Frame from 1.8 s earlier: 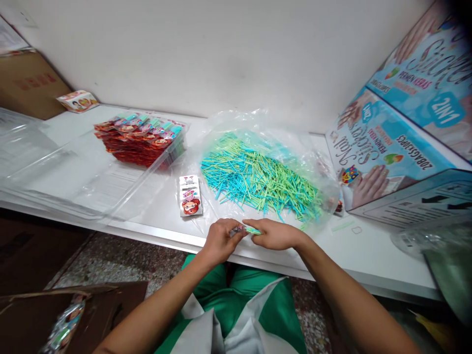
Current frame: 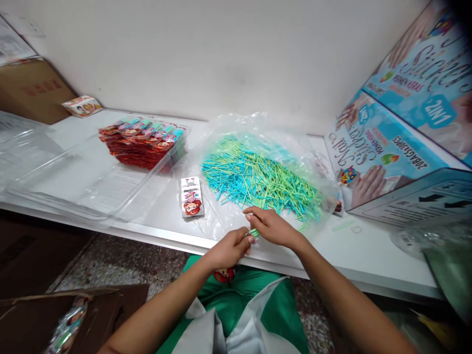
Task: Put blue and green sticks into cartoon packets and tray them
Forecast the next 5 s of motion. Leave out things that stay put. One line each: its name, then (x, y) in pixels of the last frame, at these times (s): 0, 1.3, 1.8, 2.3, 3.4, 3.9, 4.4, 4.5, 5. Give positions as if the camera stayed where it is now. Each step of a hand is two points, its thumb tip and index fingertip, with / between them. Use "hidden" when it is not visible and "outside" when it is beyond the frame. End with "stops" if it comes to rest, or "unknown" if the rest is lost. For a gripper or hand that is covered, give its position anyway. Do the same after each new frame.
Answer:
red cartoon packet: (225, 272) (224, 259) (226, 252) (222, 245) (221, 243) (219, 240) (219, 235) (220, 233) (228, 224)
bunch of mostly green sticks: (252, 233) (236, 214) (235, 209) (232, 204) (231, 205) (231, 206) (231, 203) (231, 201) (228, 200)
left hand: (254, 238)/(250, 248) (239, 214)/(244, 224) (239, 209)/(243, 218) (236, 205)/(240, 213) (235, 204)/(237, 214) (236, 204)/(238, 215) (232, 198)/(238, 208) (230, 195)/(235, 205) (234, 210)/(236, 201)
right hand: (250, 216)/(243, 214) (243, 206)/(240, 206) (244, 204)/(240, 203) (239, 197)/(238, 198) (235, 193)/(233, 194) (236, 192)/(229, 189) (255, 173)/(255, 169) (250, 179)/(249, 176) (239, 189)/(238, 194)

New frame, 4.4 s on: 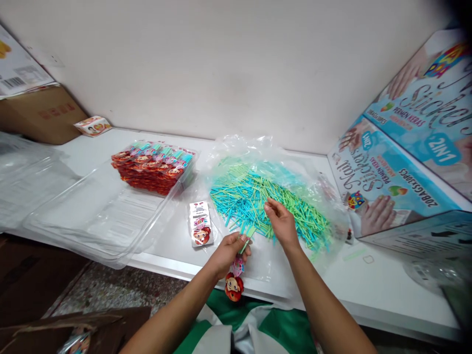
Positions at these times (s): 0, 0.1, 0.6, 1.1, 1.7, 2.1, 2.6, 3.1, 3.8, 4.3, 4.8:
red cartoon packet: (235, 276) (235, 273) (244, 264) (246, 256) (242, 257) (240, 249) (238, 254) (241, 246) (239, 246) (240, 247) (244, 251)
bunch of mostly green sticks: (246, 239) (245, 236) (243, 237) (245, 237) (243, 237) (242, 236) (240, 228) (243, 218) (244, 221) (246, 221) (248, 227)
left hand: (247, 235)/(252, 243) (245, 232)/(249, 239) (251, 251)/(250, 236) (250, 252)/(252, 244) (249, 253)/(250, 245) (246, 252)/(247, 243) (244, 250)/(245, 248) (242, 250)/(244, 250) (241, 246)/(244, 253) (242, 247)/(240, 252) (246, 251)/(246, 256)
right hand: (268, 207)/(267, 200) (263, 213)/(261, 207) (254, 226)/(252, 229) (260, 230)/(256, 230) (257, 233)/(244, 226) (250, 232)/(242, 228) (245, 217)/(241, 213) (251, 210)/(246, 216) (251, 212)/(248, 213) (250, 211)/(248, 209) (249, 212)/(248, 213)

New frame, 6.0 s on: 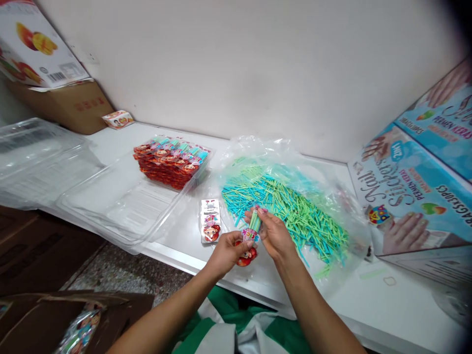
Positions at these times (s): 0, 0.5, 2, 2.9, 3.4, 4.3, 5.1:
red cartoon packet: (249, 244) (181, 156) hidden hidden hidden hidden hidden
red cartoon packet: hidden hidden (210, 223) (238, 274) (243, 276) (238, 271) (240, 271)
bunch of mostly green sticks: (255, 222) (190, 153) hidden hidden hidden hidden hidden
left hand: (255, 244)/(254, 247) (193, 160)/(186, 162) (209, 218)/(196, 216) (240, 254)/(236, 248) (253, 251)/(248, 251) (243, 244)/(244, 246) (245, 245)/(246, 245)
right hand: (259, 210)/(255, 209) (275, 219)/(270, 218) (268, 248)/(262, 247) (244, 265)/(244, 268) (267, 259)/(265, 261) (283, 230)/(285, 233) (285, 235)/(281, 232)

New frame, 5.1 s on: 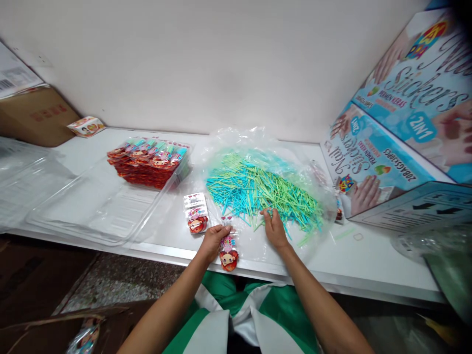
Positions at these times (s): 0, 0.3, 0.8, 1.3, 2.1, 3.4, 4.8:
red cartoon packet: (229, 252) (229, 252) (230, 252) (246, 249) (237, 253) (240, 231) (234, 273)
bunch of blue and green sticks: hidden (269, 214) (268, 220) (260, 227) (258, 219) (251, 230) (245, 226)
left hand: (230, 228)/(232, 229) (230, 228)/(232, 229) (231, 227)/(232, 227) (256, 225)/(257, 226) (248, 229)/(243, 230) (245, 234)/(246, 236) (248, 231)/(250, 237)
right hand: (267, 213)/(264, 212) (270, 213)/(265, 210) (266, 219)/(262, 222) (255, 238)/(248, 229) (257, 223)/(253, 221) (251, 239)/(243, 225) (250, 224)/(251, 228)

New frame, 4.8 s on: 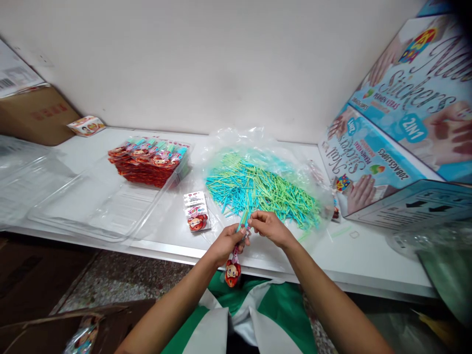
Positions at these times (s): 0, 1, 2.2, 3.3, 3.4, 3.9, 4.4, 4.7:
right hand: (249, 221)/(250, 225) (246, 219)/(245, 221) (250, 221)/(246, 219) (249, 221)/(246, 222) (251, 222)/(247, 221) (248, 218)/(246, 221) (246, 219)/(242, 222) (251, 206)/(247, 207)

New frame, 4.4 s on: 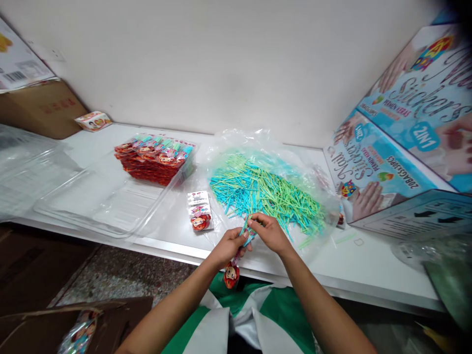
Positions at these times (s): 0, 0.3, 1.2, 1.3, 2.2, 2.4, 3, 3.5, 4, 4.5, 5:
red cartoon packet: (232, 270) (235, 267) (234, 256) (234, 255) (236, 262) (237, 263) (240, 243) (243, 241) (244, 242) (243, 244) (242, 238)
bunch of blue and green sticks: (248, 230) (254, 224) (251, 220) (251, 220) (244, 230) (242, 234) (243, 224) (249, 221) stops
left hand: (250, 232)/(251, 239) (250, 232)/(251, 239) (247, 229)/(248, 235) (247, 227)/(248, 234) (248, 229)/(248, 228) (245, 227)/(244, 227) (245, 243)/(248, 243) (245, 244)/(249, 251) (249, 243)/(251, 250) (248, 245)/(252, 251) (247, 246)/(249, 243)
right hand: (251, 221)/(247, 224) (257, 208)/(253, 209) (257, 203)/(255, 195) (258, 200)/(257, 190) (246, 220)/(239, 215) (245, 226)/(239, 209) (256, 216)/(251, 209) (256, 210)/(251, 211) (255, 208)/(251, 210) (250, 211)/(245, 209) (249, 208)/(244, 208)

